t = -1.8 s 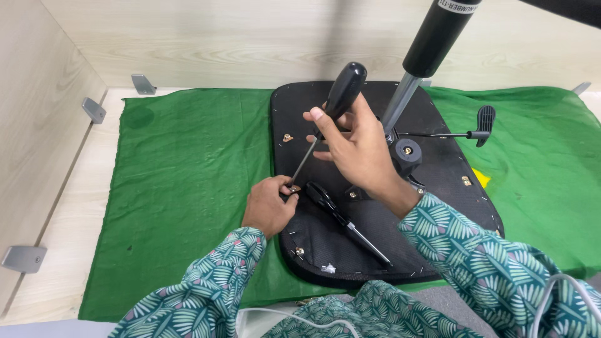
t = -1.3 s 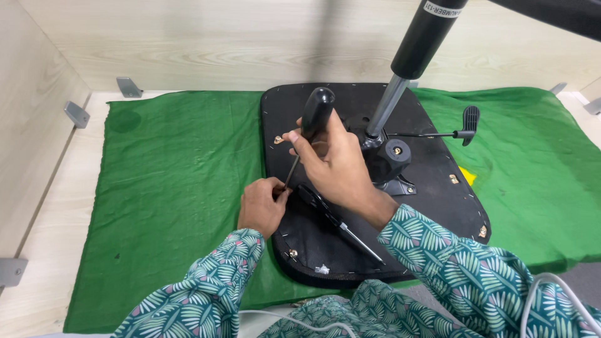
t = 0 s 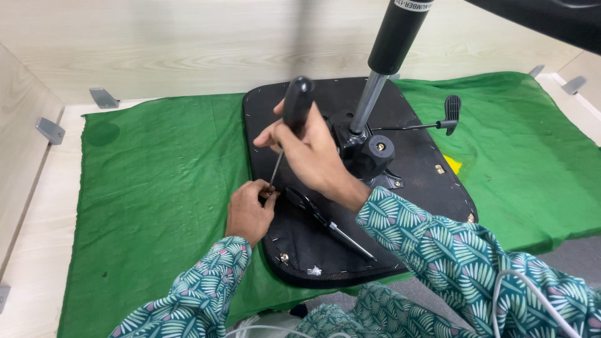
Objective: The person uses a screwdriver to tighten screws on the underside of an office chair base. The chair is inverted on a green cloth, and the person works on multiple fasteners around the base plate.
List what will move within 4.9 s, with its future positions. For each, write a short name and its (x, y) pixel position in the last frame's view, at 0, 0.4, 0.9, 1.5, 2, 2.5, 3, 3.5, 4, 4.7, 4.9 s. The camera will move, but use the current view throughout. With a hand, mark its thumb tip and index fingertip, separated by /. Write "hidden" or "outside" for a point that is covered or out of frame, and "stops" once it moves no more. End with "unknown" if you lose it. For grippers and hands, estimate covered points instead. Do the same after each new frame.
long black-handled screwdriver: (290, 127) (303, 176) (304, 195) (304, 197) (305, 197) (303, 199) (302, 198) (302, 197) (303, 165) (316, 174) (314, 180)
left hand: (275, 195)/(270, 192) (274, 196)/(269, 195) (276, 196)/(271, 189) (276, 197)/(273, 190) (276, 197)/(273, 190) (274, 198)/(273, 189) (273, 196)/(271, 189) (272, 196)/(270, 190) (273, 220)/(277, 210) (285, 266)/(285, 251) (287, 264)/(285, 252)
right hand: (277, 123)/(280, 103) (281, 167)/(284, 162) (282, 194)/(280, 179) (284, 196)/(281, 178) (283, 195)/(281, 183) (283, 196)/(281, 180) (281, 195)/(279, 180) (282, 196)/(280, 179) (284, 162)/(279, 154) (299, 153)/(306, 169) (297, 157)/(311, 181)

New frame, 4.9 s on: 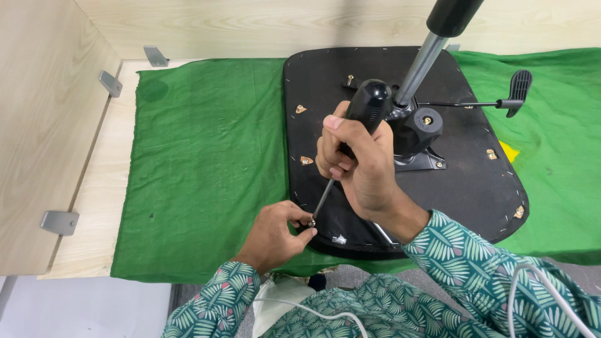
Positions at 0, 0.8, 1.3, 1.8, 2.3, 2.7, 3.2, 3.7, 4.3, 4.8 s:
long black-handled screwdriver: (350, 146) (353, 169) (358, 169) (323, 174) (313, 191) (313, 171) (339, 164) (339, 160) (346, 147) (363, 174)
right hand: (335, 119)/(348, 147) (335, 148)/(346, 174) (339, 149)/(349, 176) (291, 175)/(314, 172) (285, 205)/(307, 189) (299, 179)/(299, 161) (325, 170)/(313, 154) (317, 167)/(325, 150) (338, 146)/(336, 102) (348, 162)/(352, 134)

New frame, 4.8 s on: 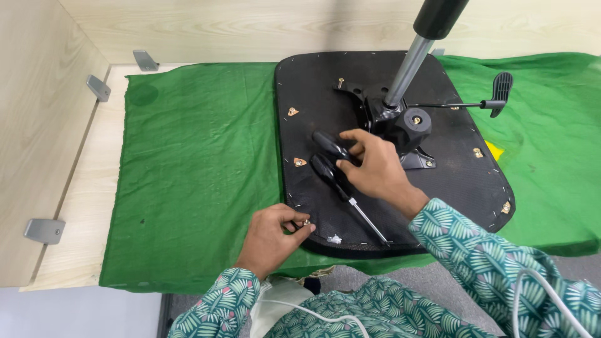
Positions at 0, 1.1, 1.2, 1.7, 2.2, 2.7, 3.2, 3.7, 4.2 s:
long black-handled screwdriver: (355, 174) (358, 188) stops
shorter black screwdriver with metal collar: (348, 196) (332, 169) (323, 146) (310, 114) (307, 121) (304, 119) (294, 121) (302, 124) (321, 100)
left hand: (311, 229)/(307, 218) (306, 198)/(295, 191) (298, 188)/(289, 172) (297, 171)/(295, 162) (297, 165)/(294, 162) stops
right hand: (340, 162)/(343, 135) (316, 164)/(325, 147) (312, 144)/(323, 124) (305, 118)/(318, 97) (304, 127)/(313, 107) (298, 127)/(309, 102) (287, 132)/(292, 108) (286, 131)/(300, 115) (300, 96)/(303, 81)

